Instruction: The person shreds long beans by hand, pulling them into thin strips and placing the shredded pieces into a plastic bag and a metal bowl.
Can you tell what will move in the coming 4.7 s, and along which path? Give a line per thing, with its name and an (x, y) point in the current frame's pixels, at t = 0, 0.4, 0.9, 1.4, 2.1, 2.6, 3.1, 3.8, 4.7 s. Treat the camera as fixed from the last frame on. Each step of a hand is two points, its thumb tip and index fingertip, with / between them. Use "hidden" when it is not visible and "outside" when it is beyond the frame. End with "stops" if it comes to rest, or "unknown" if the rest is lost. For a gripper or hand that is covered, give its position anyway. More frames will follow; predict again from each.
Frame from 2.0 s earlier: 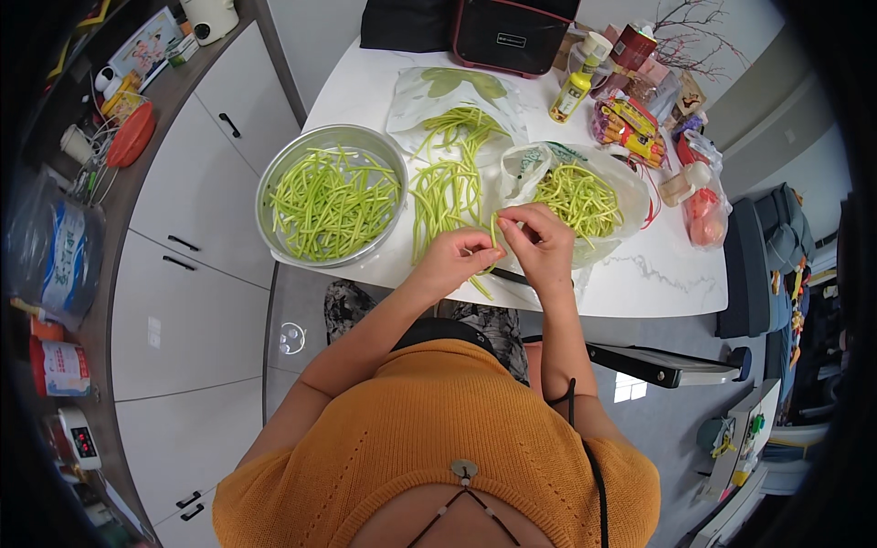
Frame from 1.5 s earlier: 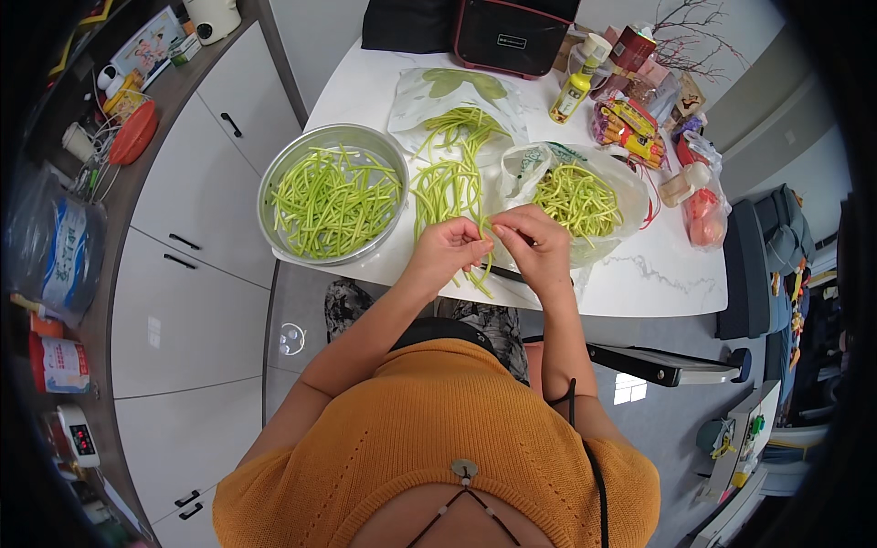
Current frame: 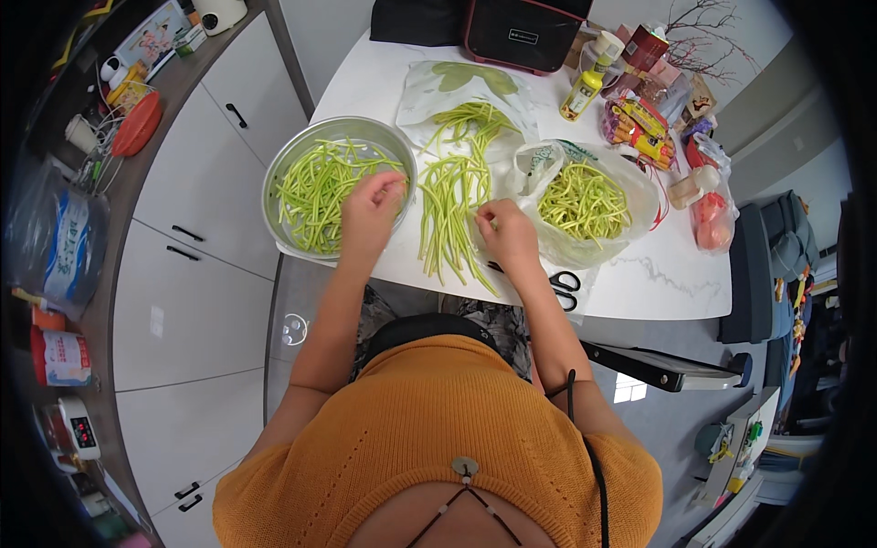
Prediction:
long yellow-green bean: (476, 215) (503, 202) (555, 184) hidden hidden hidden hidden hidden hidden
long yellow-green bean: hidden hidden hidden hidden hidden hidden (443, 217) (445, 205) (527, 293)
left hand: (399, 187)/(400, 178) (474, 225)/(478, 220) (456, 214)/(461, 208) (441, 209)/(447, 204) (444, 212)/(451, 208) (448, 219)/(451, 212) (456, 239)/(451, 232) (409, 202)/(404, 199) (481, 315)/(483, 310)
right hand: (484, 218)/(488, 216) (501, 208)/(503, 200) (567, 195)/(569, 184) (529, 206)/(529, 194) (490, 211)/(496, 212) (491, 213)/(495, 199) (491, 216)/(490, 200) (481, 226)/(476, 213) (560, 343)/(517, 274)

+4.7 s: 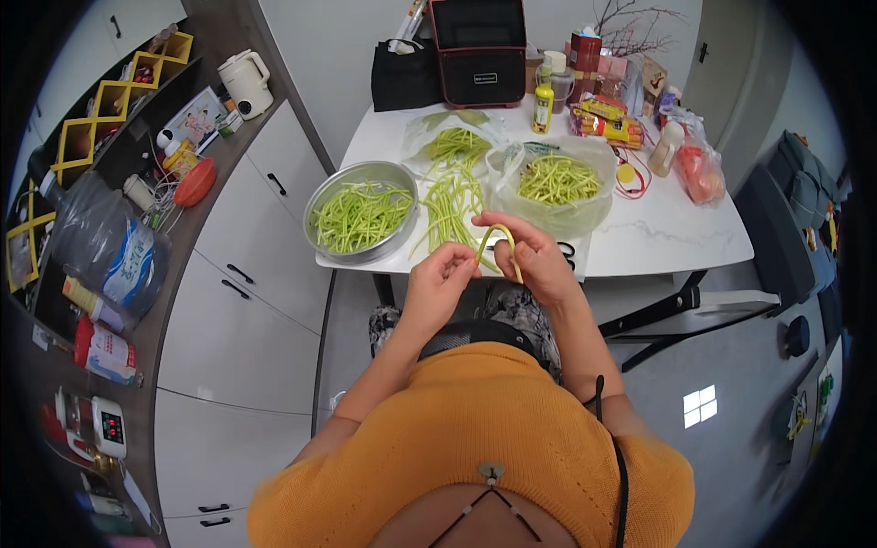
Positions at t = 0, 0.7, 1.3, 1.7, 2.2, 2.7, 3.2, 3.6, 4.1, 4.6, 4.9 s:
long yellow-green bean: (496, 227) (509, 245) (498, 235) (477, 230) (474, 233) (480, 227) (505, 204) hidden hidden hidden hidden
long green bean: hidden hidden hidden hidden hidden hidden hidden hidden (463, 215) (487, 204) (471, 225)
left hand: (470, 261)/(472, 260) (491, 274)/(493, 275) (461, 258)/(460, 254) (440, 249)/(439, 244) (443, 254)/(439, 249) (463, 264)/(460, 259) (444, 253)/(446, 251) (436, 254)/(440, 252) (433, 260)/(438, 259) (436, 248)/(432, 228) (440, 230)/(438, 208)
right hand: (521, 243)/(485, 215) (519, 229)/(502, 227) (524, 209)/(491, 216) (507, 222)/(465, 224) (482, 242)/(463, 227) (495, 227)/(490, 213) (530, 199)/(528, 197) (539, 192)/(538, 178) (463, 232)/(472, 227) (503, 218)/(503, 221) (502, 252)/(494, 242)

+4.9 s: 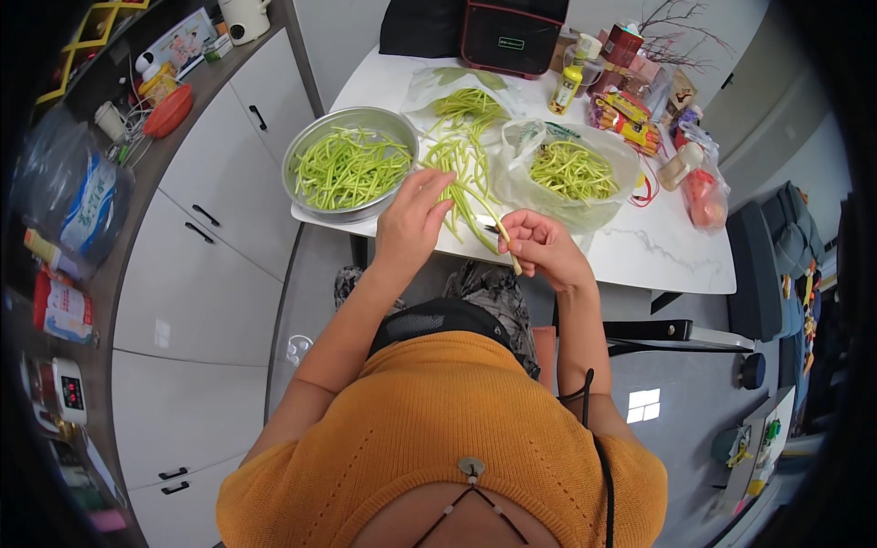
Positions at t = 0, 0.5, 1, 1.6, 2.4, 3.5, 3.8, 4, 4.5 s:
long green bean: (481, 203) (472, 213) (468, 236) (449, 246) (427, 217) (411, 224) (407, 219) (407, 216) (418, 217)
left hand: (444, 202)/(447, 178) (459, 236)/(460, 224) (461, 243)/(463, 233) (451, 227)/(451, 221) (418, 201)/(419, 197) (436, 229)/(436, 227) (429, 222)/(429, 220) (431, 222)/(431, 220) (440, 224)/(438, 221)
right hand: (511, 240)/(501, 226) (518, 220)/(496, 191) (515, 212)/(502, 204) (491, 227)/(484, 215) (493, 221)/(489, 212) (520, 196)/(518, 189) (572, 176)/(584, 158) (508, 205)/(508, 188) (485, 219)/(490, 216)

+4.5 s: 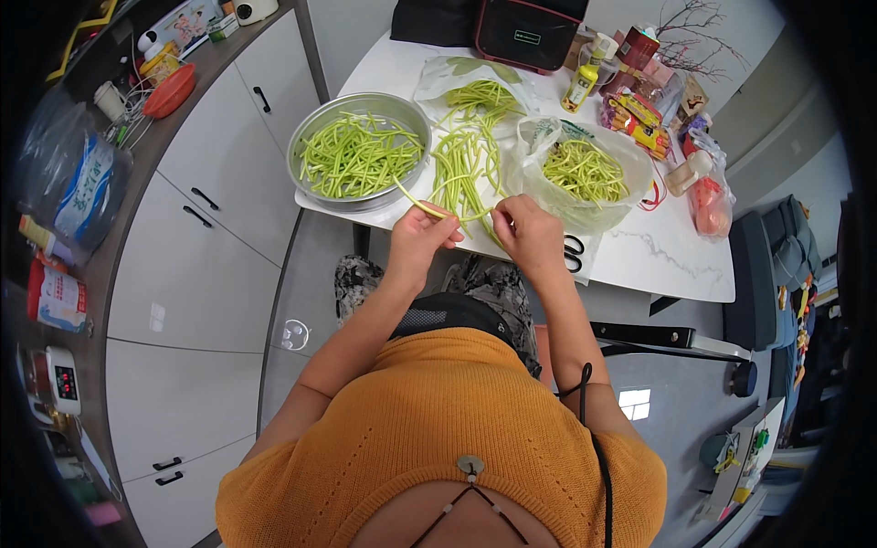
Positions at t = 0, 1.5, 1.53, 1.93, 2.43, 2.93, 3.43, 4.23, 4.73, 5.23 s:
long green bean: hidden (478, 204) (478, 204) (473, 207) (456, 198) (447, 192) (449, 197) (483, 202) (496, 227) (490, 218)
left hand: (451, 217)/(449, 215) (368, 151)/(368, 141) (369, 153)/(368, 143) (442, 195)/(447, 187) (442, 188)/(446, 189) (434, 184)/(437, 186) (444, 192)/(444, 182) (470, 219)/(479, 212) (485, 241)/(489, 237) (480, 232)/(492, 236)
right hand: (497, 215)/(502, 212) (491, 213)/(496, 213) (493, 212)/(498, 213) (508, 215)/(511, 215) (517, 212)/(516, 213) (584, 169)/(585, 165) (485, 231)/(484, 227) (507, 219)/(492, 191) (511, 211)/(501, 205) (519, 204)/(507, 190)

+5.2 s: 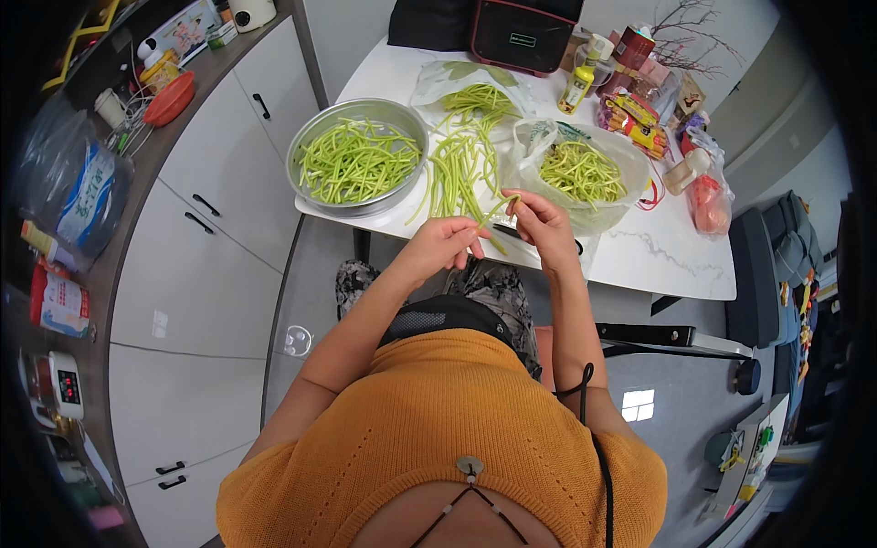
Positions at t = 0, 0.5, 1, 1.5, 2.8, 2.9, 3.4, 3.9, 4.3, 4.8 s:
long green bean: (486, 221) (475, 216) (464, 240) (457, 218) (461, 212) (461, 211) (458, 214) (456, 219) (464, 229) (478, 229)
left hand: (477, 235)/(490, 238) (471, 224)/(476, 214) (466, 224)/(468, 222) (450, 204)/(450, 199) (458, 209)/(461, 212) (456, 206)/(461, 209) (458, 207)/(464, 210) (459, 212)/(462, 209) (470, 225)/(469, 218) (476, 234)/(476, 222)
right hand: (515, 206)/(504, 192) (497, 218)/(496, 196) (495, 213)/(496, 200) (475, 237)/(474, 235) (493, 218)/(493, 203) (492, 223)/(494, 210) (528, 207)/(529, 196) (585, 174)/(591, 159) (538, 196)/(541, 179) (500, 210)/(496, 203)

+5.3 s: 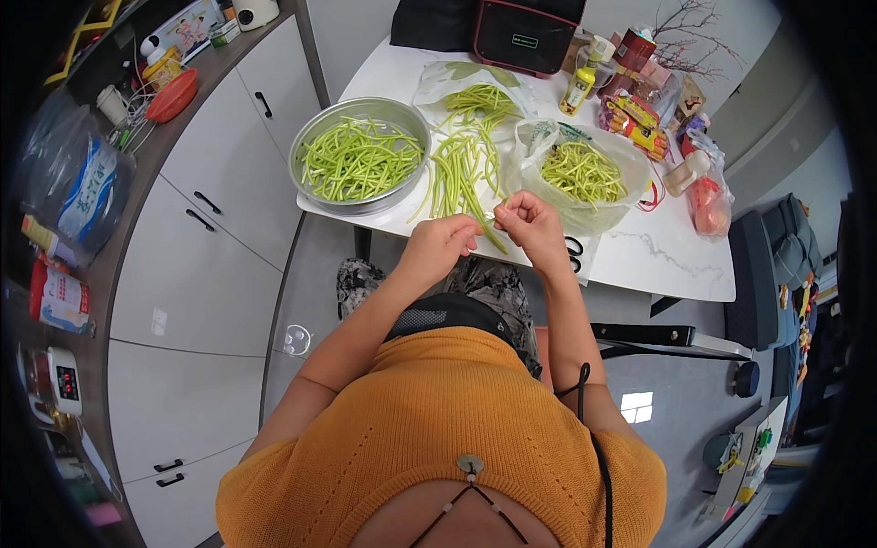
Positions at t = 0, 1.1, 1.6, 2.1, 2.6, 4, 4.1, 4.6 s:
long green bean: hidden hidden (463, 201) (461, 199) (461, 210) (491, 213) (493, 215) (500, 226)
left hand: (471, 229)/(478, 230) (359, 148)/(358, 136) (405, 193)/(407, 184) (439, 213)/(440, 206) (452, 203)/(454, 203) (478, 226)/(477, 220) (481, 230)/(480, 224) (491, 241)/(490, 233)
right hand: (497, 213)/(499, 213) (582, 184)/(595, 164) (466, 227)/(472, 218) (464, 215)/(470, 211) (477, 230)/(473, 231) (513, 210)/(500, 196) (514, 211)/(501, 197) (510, 213)/(506, 202)

